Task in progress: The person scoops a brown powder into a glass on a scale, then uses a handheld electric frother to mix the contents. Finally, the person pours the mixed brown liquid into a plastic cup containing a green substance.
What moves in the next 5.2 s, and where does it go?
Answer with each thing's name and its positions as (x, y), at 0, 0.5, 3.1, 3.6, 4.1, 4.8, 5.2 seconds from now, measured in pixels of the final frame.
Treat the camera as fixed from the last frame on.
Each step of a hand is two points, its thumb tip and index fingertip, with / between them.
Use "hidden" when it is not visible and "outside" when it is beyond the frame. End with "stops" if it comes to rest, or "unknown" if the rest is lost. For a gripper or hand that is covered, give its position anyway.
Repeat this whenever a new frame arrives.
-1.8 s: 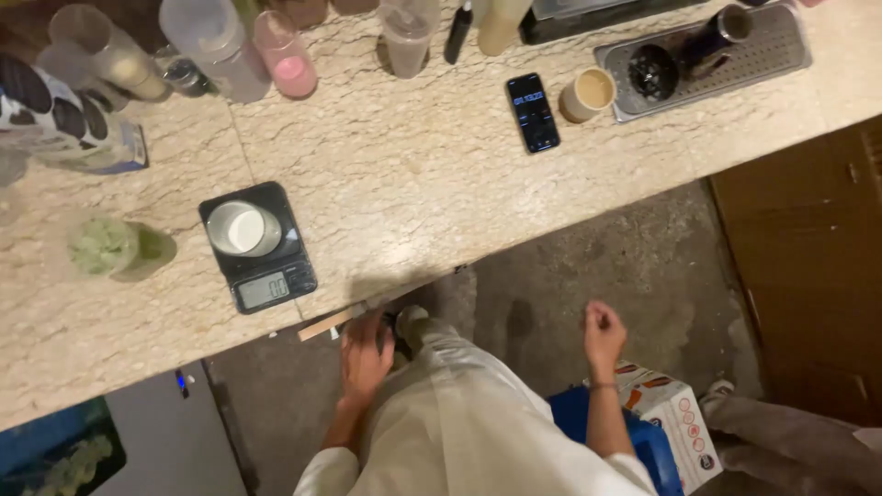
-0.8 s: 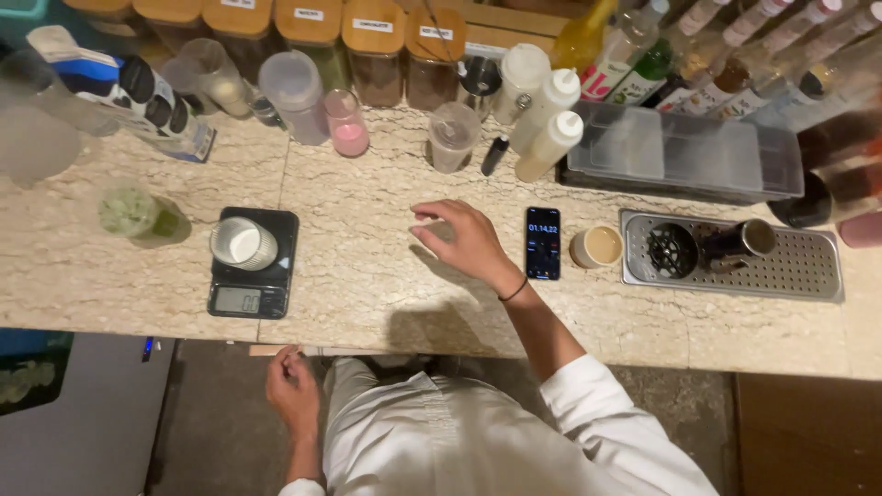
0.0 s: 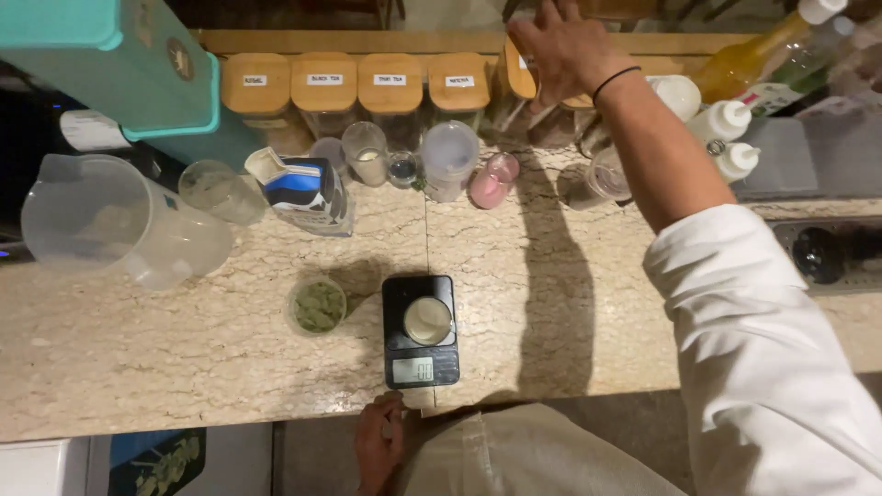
clear canister of brown powder: (513, 110) (589, 363) hidden hidden (511, 413) (465, 410) (452, 397)
square wooden canister lid: (524, 66) (649, 397) hidden (584, 318) stops
left hand: (396, 414)/(399, 404) (588, 427)/(545, 386) unknown
right hand: (536, 123)/(516, 37) (643, 428)/(647, 366) outside (652, 471)/(643, 463) (542, 411)/(559, 399) (485, 390)/(478, 383) (477, 397)/(478, 390)

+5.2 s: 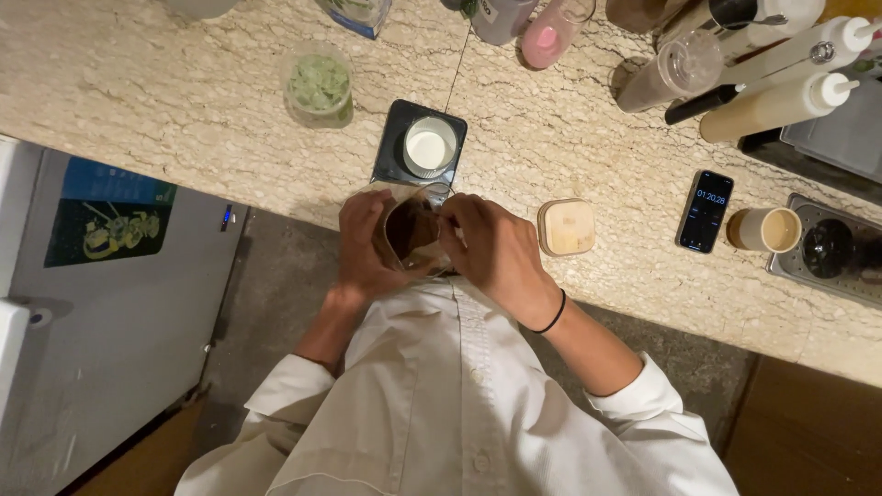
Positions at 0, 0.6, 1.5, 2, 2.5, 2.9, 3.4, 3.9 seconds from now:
clear canister of brown powder: (416, 231) (399, 220) (368, 225) (342, 227) (370, 229) (374, 235) (376, 229) (377, 228)
small metal spoon: (433, 209) (419, 205) (436, 154) (441, 148) (402, 203) (407, 208) (412, 215) (448, 175)
left hand: (437, 260)/(380, 204) (419, 252)/(355, 191) (394, 261)/(323, 199) (376, 250)/(282, 204) (396, 263)/(316, 205) (412, 268)/(345, 204) (397, 255)/(325, 202) (400, 254)/(324, 201)
right hand: (442, 226)/(446, 222) (437, 210)/(435, 209) (460, 175)/(454, 175) (468, 166)/(465, 168) (413, 210)/(416, 204) (385, 221)/(387, 223) (430, 218)/(425, 217) (490, 179)/(493, 176)

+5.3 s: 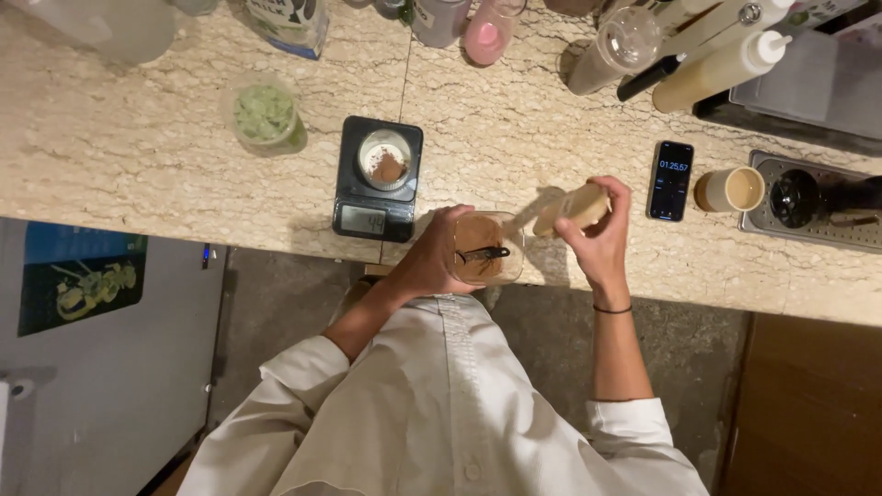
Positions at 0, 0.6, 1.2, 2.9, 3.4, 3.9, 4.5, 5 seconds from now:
clear canister of brown powder: (484, 249) (475, 251) (549, 122) outside stops
square wooden canister lid: (572, 209) (497, 242) (588, 92) outside outside outside outside hidden
small mixing glass: (384, 158) (384, 158) (384, 158) (384, 158) (384, 158) (384, 158) (379, 162) (517, 326)
black handheld electric frother: (650, 77) (650, 77) (650, 77) (648, 71) (602, 248) (555, 339) (569, 368) (666, 479)
left hand: (480, 289)/(471, 208) (490, 283)/(480, 194) (418, 242)/(391, 199) unknown
right hand: (547, 221)/(590, 181) (482, 287)/(490, 201) (571, 149)/(546, 111) (627, 70)/(637, 69) (584, 255)/(597, 250) (560, 369)/(584, 371) (584, 404)/(606, 395) outside

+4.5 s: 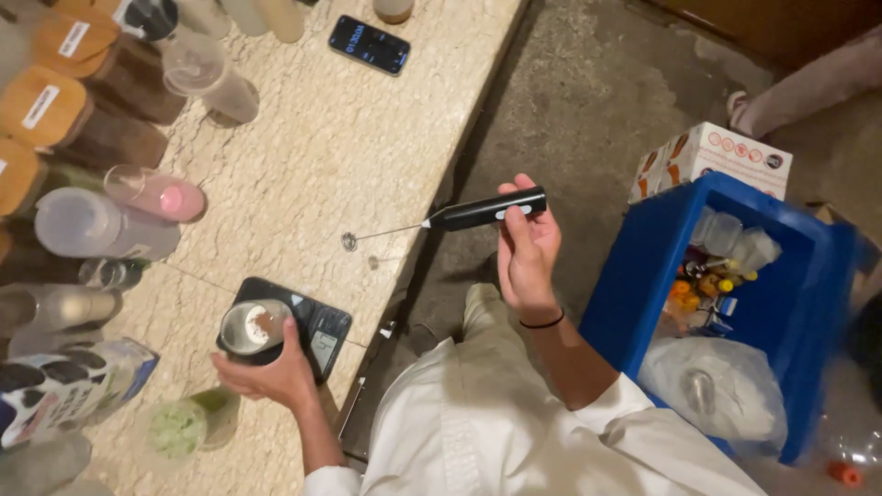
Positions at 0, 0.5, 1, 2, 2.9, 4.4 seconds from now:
small mixing glass: (255, 328) (441, 243) (641, 151) (707, 136) (631, 109) (316, 182)
black handheld electric frother: (482, 211) (645, 134) outside outside outside (254, 71)
right hand: (514, 210)/(521, 181) (629, 159)/(641, 124) outside outside/(880, 69) (854, 80)/(836, 34) (306, 85)/(277, 96)

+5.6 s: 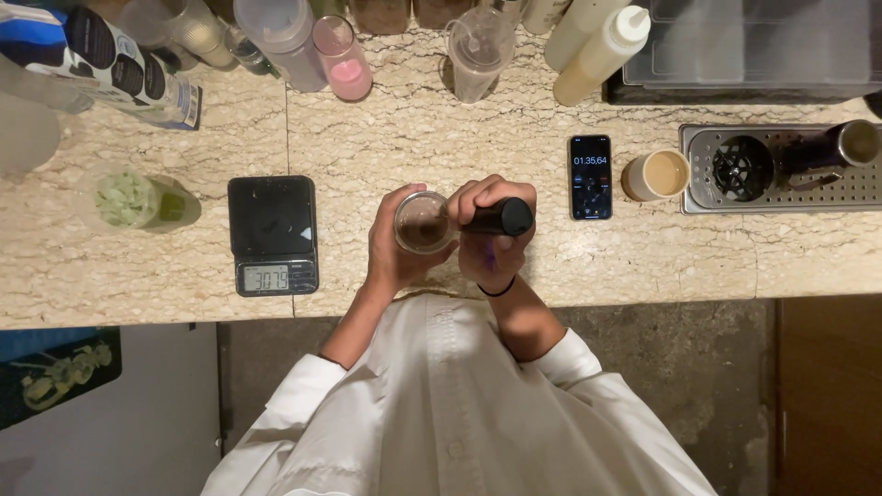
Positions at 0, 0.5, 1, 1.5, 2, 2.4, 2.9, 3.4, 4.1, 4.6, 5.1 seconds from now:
small mixing glass: (425, 223) (422, 221) (421, 220) (420, 220) (419, 220) (418, 221) (419, 221) (417, 220) (409, 219) stops
left hand: (455, 247)/(415, 187) (457, 242)/(414, 188) (455, 241)/(412, 186) (454, 241)/(412, 186) (453, 242)/(410, 187) (453, 241)/(411, 187) (451, 243)/(409, 188) (450, 239)/(406, 188) (439, 226)/(388, 188) (442, 229)/(387, 189) (447, 233)/(385, 190)
right hand: (506, 233)/(487, 205) (499, 236)/(481, 204) (503, 223)/(484, 198) (501, 223)/(483, 196) (498, 221)/(479, 197) (502, 224)/(486, 197) (509, 227)/(492, 197) (508, 228)/(491, 198) (522, 243)/(510, 211) (526, 238)/(516, 207) (517, 255)/(505, 221)

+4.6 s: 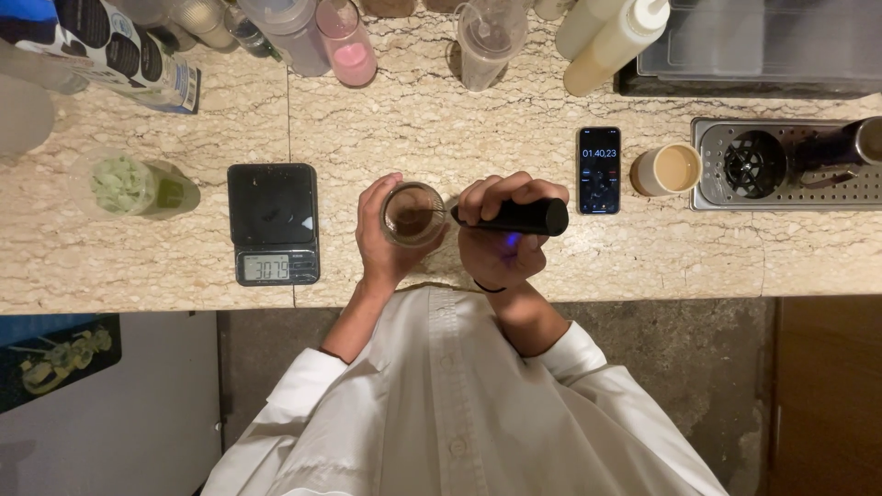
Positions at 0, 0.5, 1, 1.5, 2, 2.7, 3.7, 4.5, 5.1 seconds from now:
small mixing glass: (413, 214) (409, 213) (408, 212) (418, 218) (419, 216) (412, 212) (364, 228) (168, 260) (115, 258)
black handheld electric frother: (518, 216) (513, 229) (504, 252) (512, 235) (514, 232) (515, 233) (443, 244) (179, 306) (105, 299)
left hand: (447, 222)/(391, 181) (452, 226)/(390, 181) (448, 224)/(382, 182) (452, 231)/(401, 184) (450, 227)/(398, 184) (446, 220)/(392, 179) (401, 230)/(341, 191) (209, 281)/(144, 220) (161, 280)/(96, 218)
right hand: (536, 236)/(526, 203) (527, 253)/(515, 219) (508, 276)/(495, 237) (526, 259)/(510, 225) (526, 256)/(511, 220) (522, 257)/(510, 222) (452, 271)/(443, 230) (187, 330)/(199, 276) (111, 333)/(118, 276)

